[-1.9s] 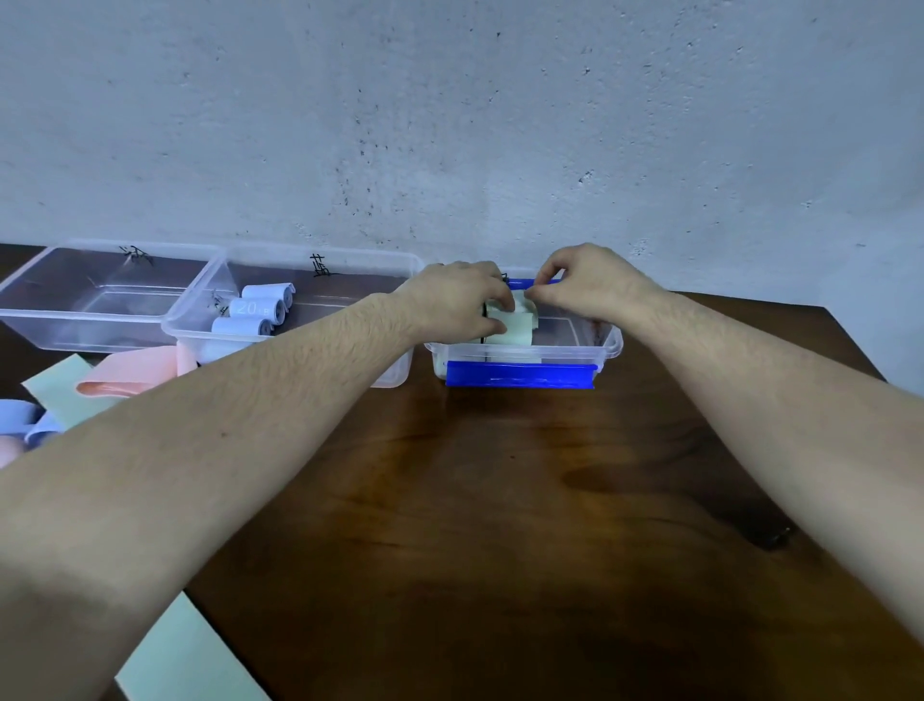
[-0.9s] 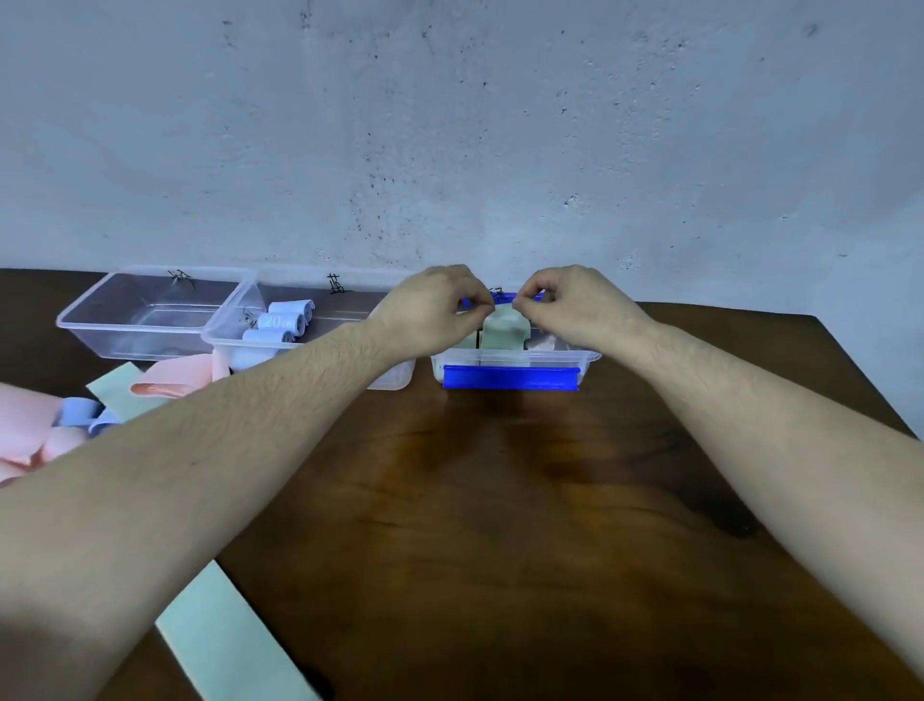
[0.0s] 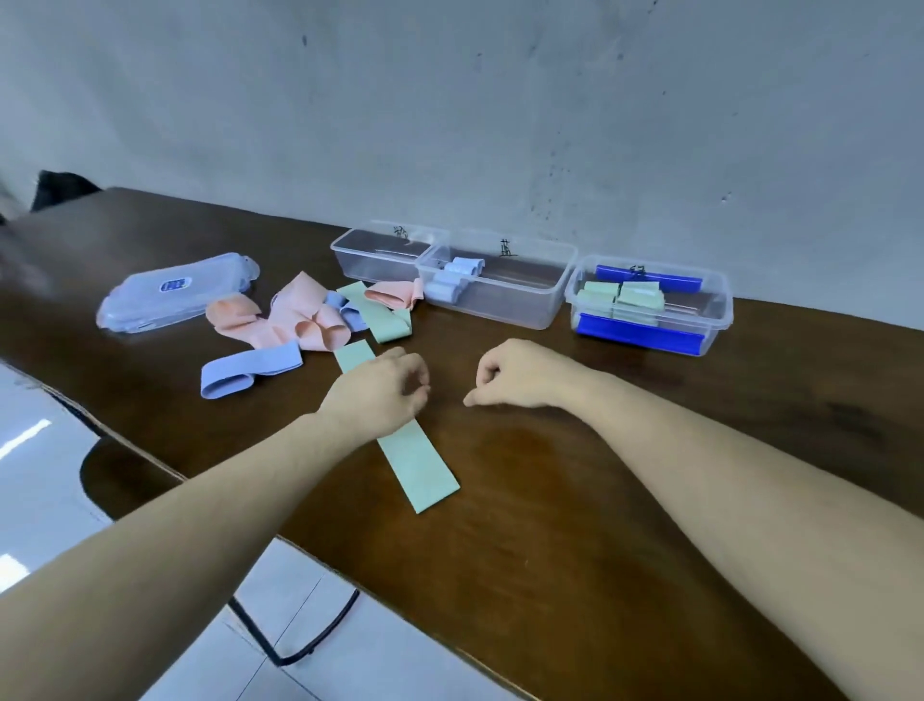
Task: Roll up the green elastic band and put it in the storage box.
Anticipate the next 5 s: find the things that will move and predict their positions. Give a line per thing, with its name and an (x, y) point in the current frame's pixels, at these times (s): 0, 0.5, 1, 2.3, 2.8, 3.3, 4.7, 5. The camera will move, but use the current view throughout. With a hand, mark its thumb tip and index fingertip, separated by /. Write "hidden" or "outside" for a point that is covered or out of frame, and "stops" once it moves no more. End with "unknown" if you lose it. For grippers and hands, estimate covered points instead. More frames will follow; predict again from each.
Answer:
green elastic band: (400, 437) (401, 424) (463, 476) (648, 473) (649, 485) (642, 496) (630, 510) (631, 507)
left hand: (431, 385)/(429, 384) (378, 424)/(385, 402) (455, 461)/(471, 436) (647, 465)/(665, 460) (600, 605)/(616, 583) (587, 583)/(609, 586) (594, 595)/(611, 588) (599, 595)/(612, 587)
right hand: (464, 399)/(480, 399) (386, 403)/(396, 377) (484, 431)/(480, 429) (672, 450)/(679, 440) (627, 604)/(631, 564) (633, 603)/(618, 584) (628, 616)/(621, 594) (626, 610)/(619, 594)

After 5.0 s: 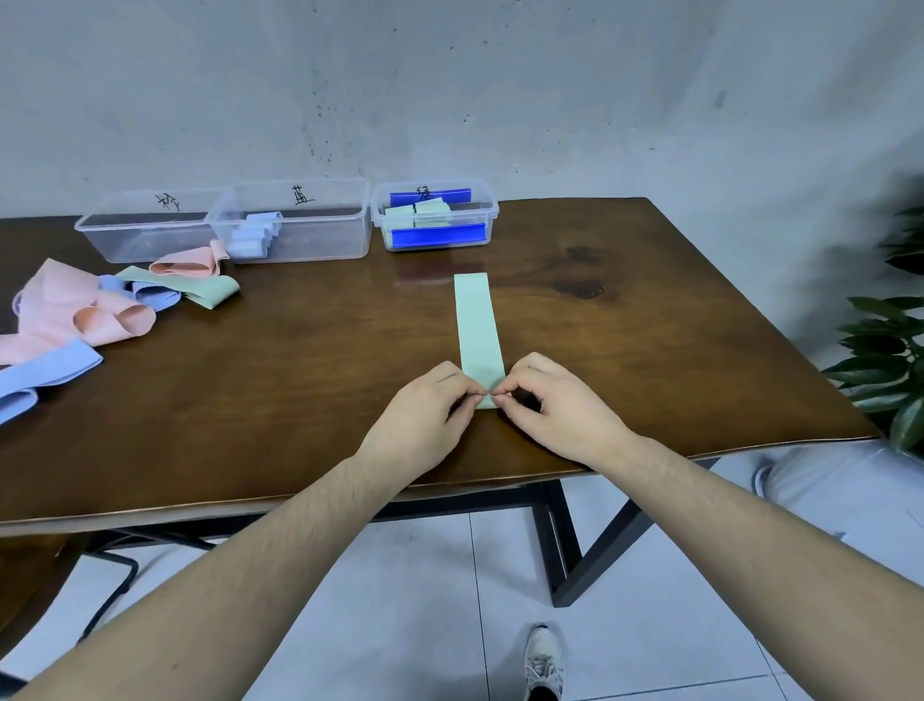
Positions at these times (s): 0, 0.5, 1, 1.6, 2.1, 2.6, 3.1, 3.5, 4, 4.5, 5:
green elastic band: (478, 341) (482, 341) (481, 340) (481, 336) (479, 330) (479, 325) (480, 354) (482, 359) (482, 358) (482, 354) (489, 373)
left hand: (478, 397)/(484, 392) (479, 399)/(485, 384) (477, 391)/(479, 380) (477, 385)/(480, 374) (479, 382)/(484, 367) (473, 372)/(477, 358) (478, 407)/(483, 394) (480, 417)/(485, 401) (479, 411)/(485, 394) (479, 406)/(484, 391) (481, 426)/(486, 411)
right hand: (497, 399)/(490, 395) (498, 399)/(489, 386) (497, 389)/(492, 377) (498, 384)/(490, 370) (493, 381)/(488, 367) (494, 370)/(484, 353) (503, 401)/(494, 388) (503, 409)/(494, 397) (501, 413)/(488, 393) (502, 405)/(487, 384) (512, 420)/(500, 404)

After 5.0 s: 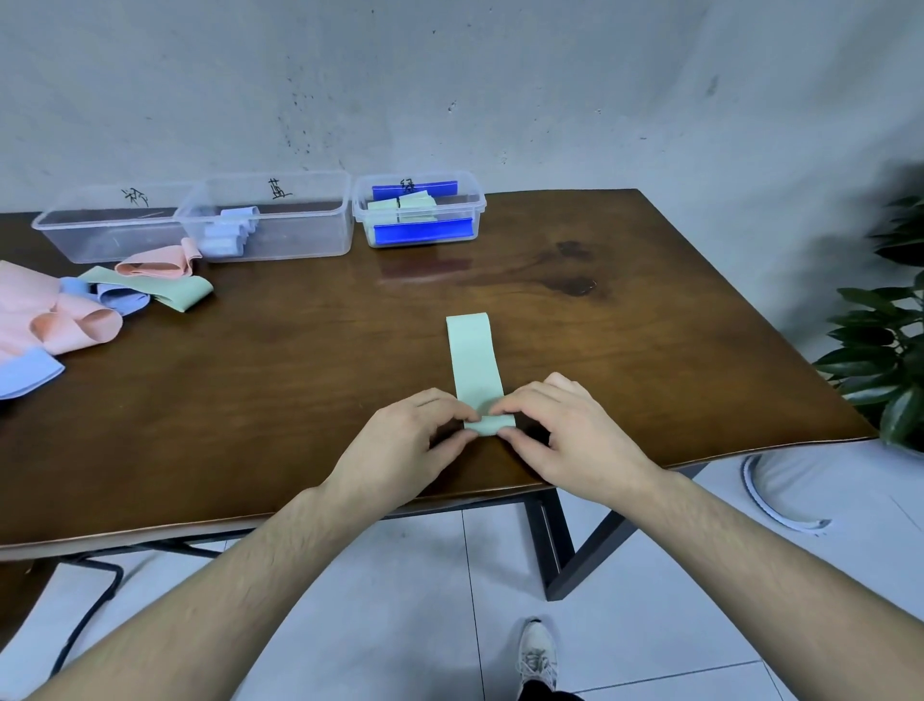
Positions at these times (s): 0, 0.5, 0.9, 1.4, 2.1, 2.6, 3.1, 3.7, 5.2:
green elastic band: (476, 379) (475, 375) (476, 371) (475, 366) (474, 358) (474, 355) (479, 394) (477, 388) (476, 371)
left hand: (469, 435)/(474, 418) (467, 420)/(476, 409) (465, 421)/(472, 400) (467, 408)/(473, 390) (464, 395)/(472, 376) (465, 392)/(473, 368) (463, 437)/(468, 415) (465, 416)/(471, 393) (461, 393)/(469, 370)
right hand: (502, 428)/(488, 411) (499, 420)/(486, 406) (494, 422)/(480, 393) (491, 408)/(479, 383) (491, 391)/(482, 369) (492, 388)/(481, 364) (498, 431)/(484, 403) (490, 418)/(482, 397) (492, 389)/(488, 367)

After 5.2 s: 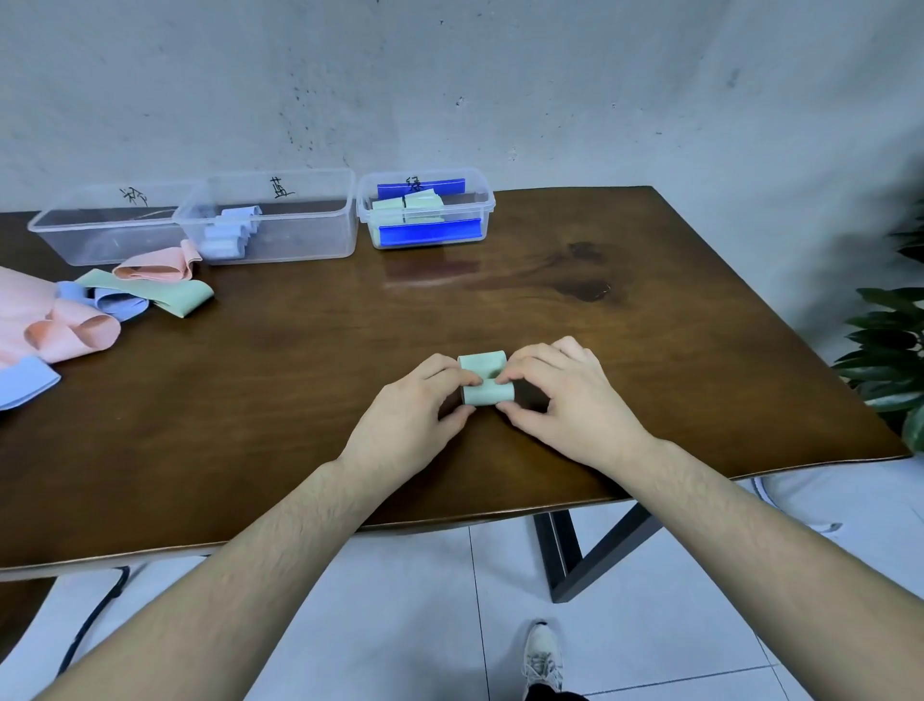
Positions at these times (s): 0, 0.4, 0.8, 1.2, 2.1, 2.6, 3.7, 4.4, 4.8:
green elastic band: (487, 383) (491, 398) (500, 418) (499, 410) (494, 391) (493, 383) (508, 267) (501, 213) (492, 177)
left hand: (470, 407)/(479, 381) (474, 422)/(482, 397) (483, 438)/(487, 414) (481, 428)/(488, 400) (479, 408)/(486, 380) (484, 395)/(490, 361) (477, 259)/(500, 270) (492, 210)/(519, 226) (490, 160)/(480, 158)
right hand: (503, 402)/(499, 379) (509, 418)/(501, 393) (519, 436)/(510, 409) (513, 426)/(506, 396) (508, 398)/(495, 366) (505, 386)/(492, 366) (491, 271)/(499, 249) (504, 221)/(509, 187) (492, 193)/(487, 170)

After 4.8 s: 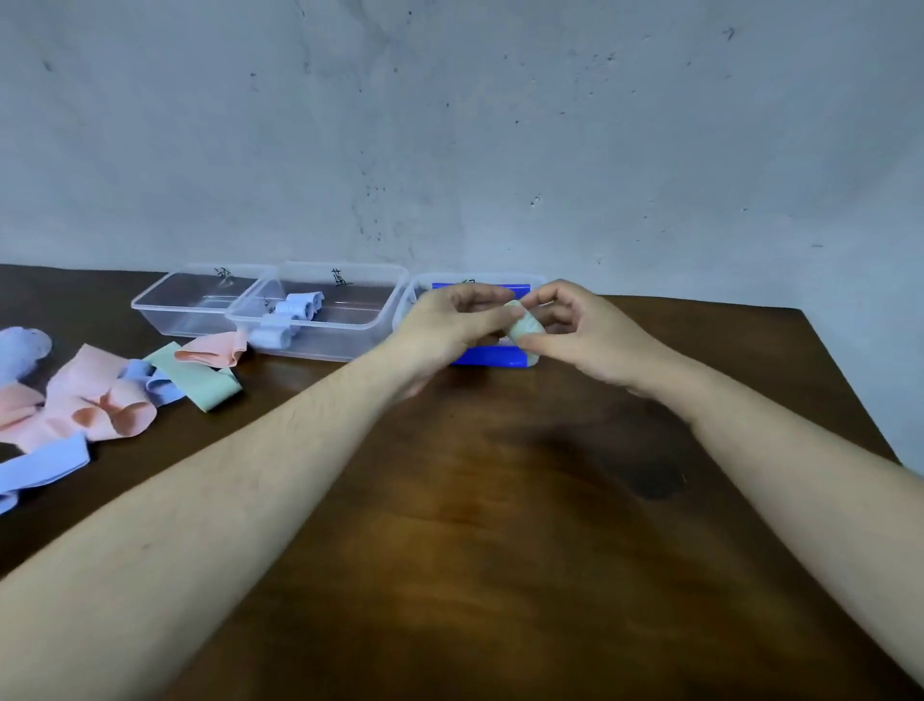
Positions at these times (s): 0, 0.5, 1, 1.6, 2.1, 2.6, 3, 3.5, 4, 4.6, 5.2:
green elastic band: (521, 324) (500, 272) (503, 294) (502, 314) (504, 315) (503, 315) (504, 314) (508, 310) stops
left hand: (517, 307)/(511, 297) (495, 275)/(487, 245) (483, 296)/(491, 297) (489, 318)/(492, 312) (490, 319)/(494, 308) (492, 320)/(493, 311) (492, 318)/(494, 307) (493, 319)/(487, 311) (474, 287)/(482, 289) (344, 385)/(357, 374) (157, 458)/(175, 437)
right hand: (518, 342)/(518, 313) (493, 291)/(488, 260) (500, 302)/(510, 275) (505, 311)/(500, 292) (507, 314)/(508, 296) (494, 317)/(502, 306) (496, 314)/(505, 298) (501, 311)/(506, 292) (509, 275)/(509, 281) (345, 366)/(362, 377) (189, 443)/(198, 435)

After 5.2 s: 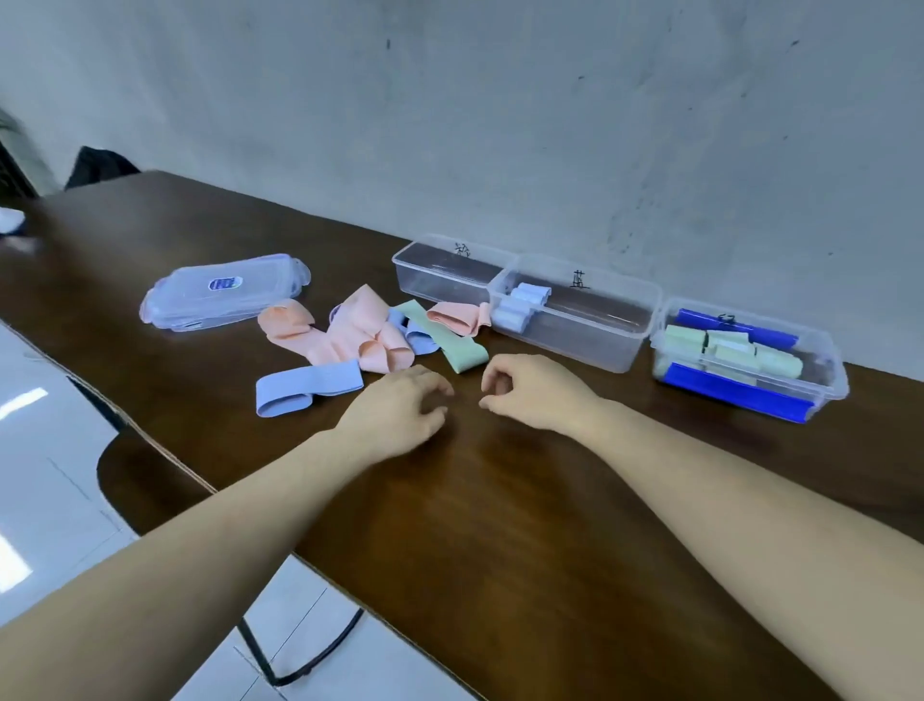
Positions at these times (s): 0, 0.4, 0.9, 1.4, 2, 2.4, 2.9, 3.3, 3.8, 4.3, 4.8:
green elastic band: (448, 340) (443, 334) (489, 356) (774, 635) (806, 648) (766, 585) (772, 588) (813, 628) (848, 656) outside outside
left hand: (446, 406)/(456, 390) (423, 375)/(436, 355) (478, 386)/(506, 337) (685, 540)/(712, 486) (770, 525)/(803, 455) (744, 476)/(799, 437) (760, 491)/(791, 473) outside outside outside outside
right hand: (477, 401)/(484, 396) (443, 358)/(469, 332) (503, 384)/(513, 347) (767, 614)/(782, 544) (840, 636)/(800, 628) (770, 590)/(804, 634) (802, 608)/(817, 604) outside outside outside outside

